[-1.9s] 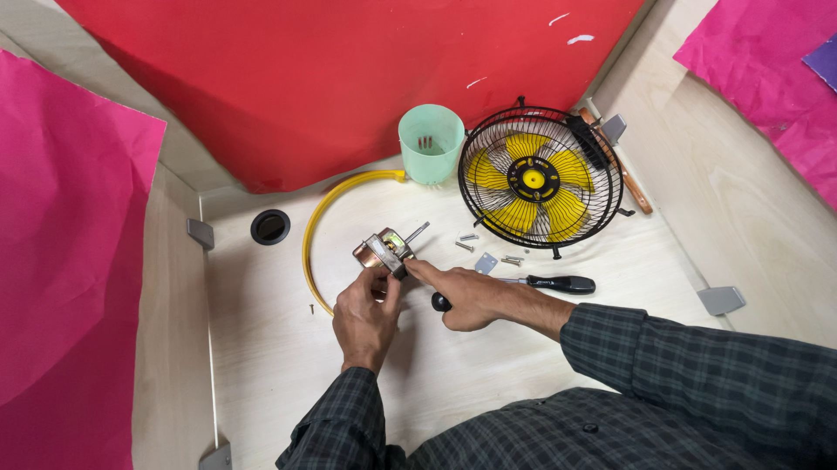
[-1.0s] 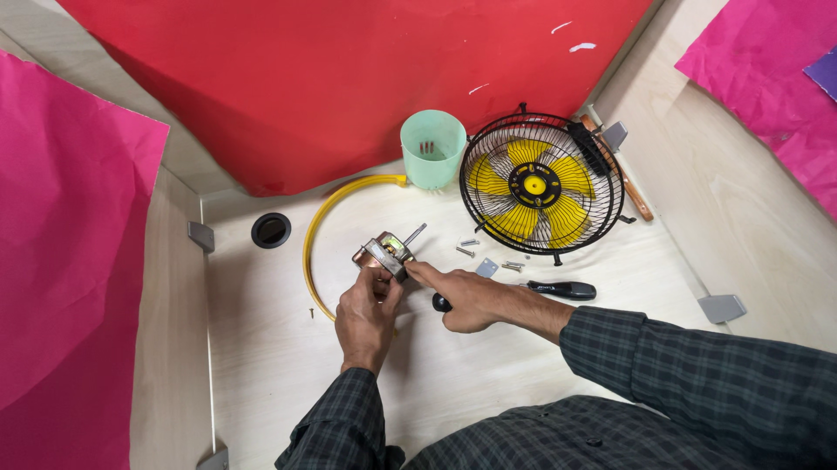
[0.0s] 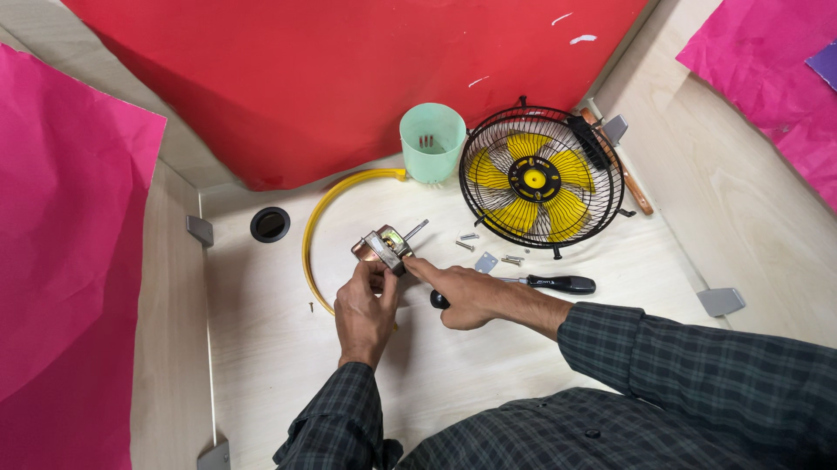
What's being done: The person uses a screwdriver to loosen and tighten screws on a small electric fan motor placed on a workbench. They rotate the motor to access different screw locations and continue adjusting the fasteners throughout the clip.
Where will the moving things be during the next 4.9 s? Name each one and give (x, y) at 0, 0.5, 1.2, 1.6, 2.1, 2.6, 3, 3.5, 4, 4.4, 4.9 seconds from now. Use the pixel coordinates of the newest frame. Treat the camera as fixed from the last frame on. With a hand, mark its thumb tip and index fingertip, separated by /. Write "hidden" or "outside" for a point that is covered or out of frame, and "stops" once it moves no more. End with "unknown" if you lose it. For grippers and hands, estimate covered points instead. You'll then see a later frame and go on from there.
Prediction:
black-handled Phillips screwdriver: (439, 298) (440, 297) (439, 296) (439, 297) (438, 293) (464, 222) (467, 226) (464, 232) (462, 233) (459, 236) (457, 256)
left hand: (391, 273)/(384, 274) (392, 275)/(388, 273) (393, 283)/(392, 281) (388, 271)/(382, 271) (390, 279)/(387, 274) (397, 276)/(384, 275) (406, 270)/(381, 275) (400, 270)/(381, 273) (397, 271)/(379, 273) (392, 271)/(375, 269) (383, 273)/(367, 261)
right hand: (458, 316)/(411, 256) (460, 315)/(414, 256) (461, 314)/(411, 255) (455, 316)/(402, 251) (458, 310)/(409, 257) (497, 166)/(492, 163) (515, 170)/(512, 195) (506, 175)/(502, 202) (504, 180)/(498, 204) (486, 209)/(489, 211) (487, 245)/(479, 248)

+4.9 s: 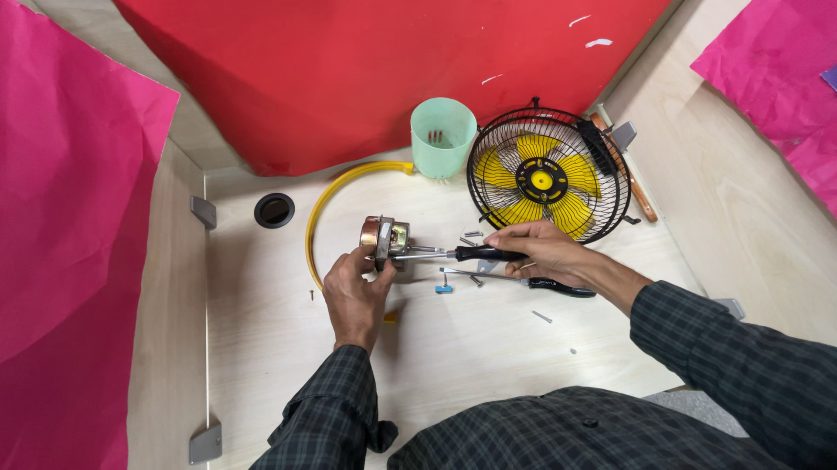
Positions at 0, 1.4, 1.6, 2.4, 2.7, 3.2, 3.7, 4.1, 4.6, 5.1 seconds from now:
black-handled Phillips screwdriver: (463, 253) (461, 265) (459, 264) (465, 259) (476, 226) (431, 247) (423, 254) (424, 255) (458, 235) (461, 249)
left hand: (388, 267)/(373, 254) (392, 270)/(375, 259) (391, 269)/(373, 259) (393, 268)/(378, 258) (392, 269)/(379, 256) (387, 271)/(384, 267) (386, 269)/(383, 267) (385, 267)/(382, 268) (393, 272)/(383, 263) (405, 265)/(385, 255)
right hand: (493, 244)/(485, 247) (474, 271)/(470, 275) (471, 279)/(459, 261) (475, 275)/(474, 252) (464, 258)/(484, 258) (439, 282)/(417, 265) (431, 289)/(402, 264) (431, 289)/(402, 266) (446, 266)/(435, 251) (458, 271)/(455, 268)

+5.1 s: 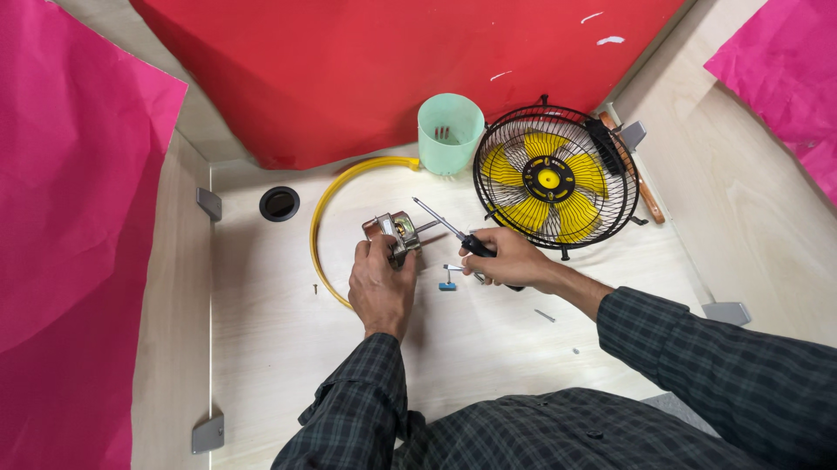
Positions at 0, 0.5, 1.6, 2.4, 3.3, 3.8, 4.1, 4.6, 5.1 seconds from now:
black-handled Phillips screwdriver: (469, 243) (479, 254) (474, 256) (475, 251) (469, 249) (473, 248) (472, 247) (469, 226) (444, 244)
left hand: (413, 257)/(394, 247) (403, 261)/(380, 247) (400, 265)/(385, 254) (403, 263)/(389, 254) (402, 262)/(382, 257) (405, 264)/(386, 259) (405, 265)/(387, 260) (400, 266)/(391, 259) (394, 264)/(389, 258)
right hand: (467, 265)/(463, 261) (476, 269)/(485, 266) (484, 269)/(477, 245) (492, 266)/(484, 246) (481, 261)/(470, 243) (489, 257)/(473, 238) (488, 257)/(473, 240) (454, 246)/(449, 247) (440, 266)/(413, 247)

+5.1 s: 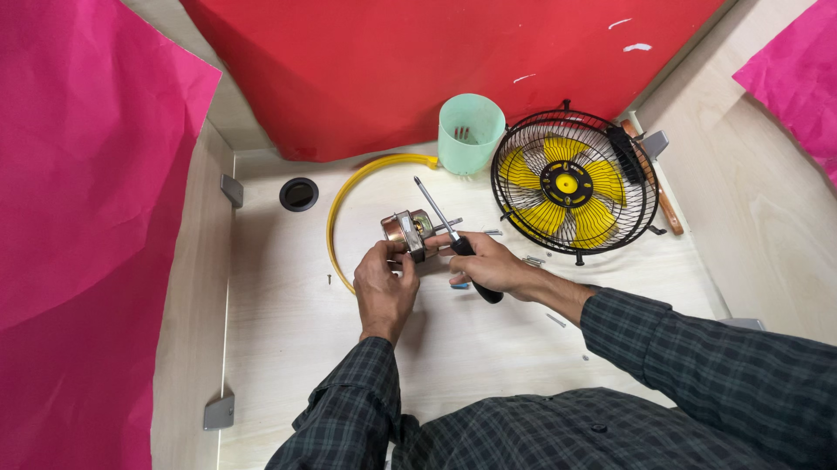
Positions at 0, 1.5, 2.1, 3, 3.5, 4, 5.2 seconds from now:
black-handled Phillips screwdriver: (459, 243) (465, 241) (465, 242) (483, 238) (491, 246) stops
right hand: (454, 264)/(427, 244) (461, 263)/(432, 250) (459, 265)/(429, 252) (467, 253)/(474, 261) (508, 260)/(499, 246) (508, 258)/(490, 241) (512, 256)/(500, 239)

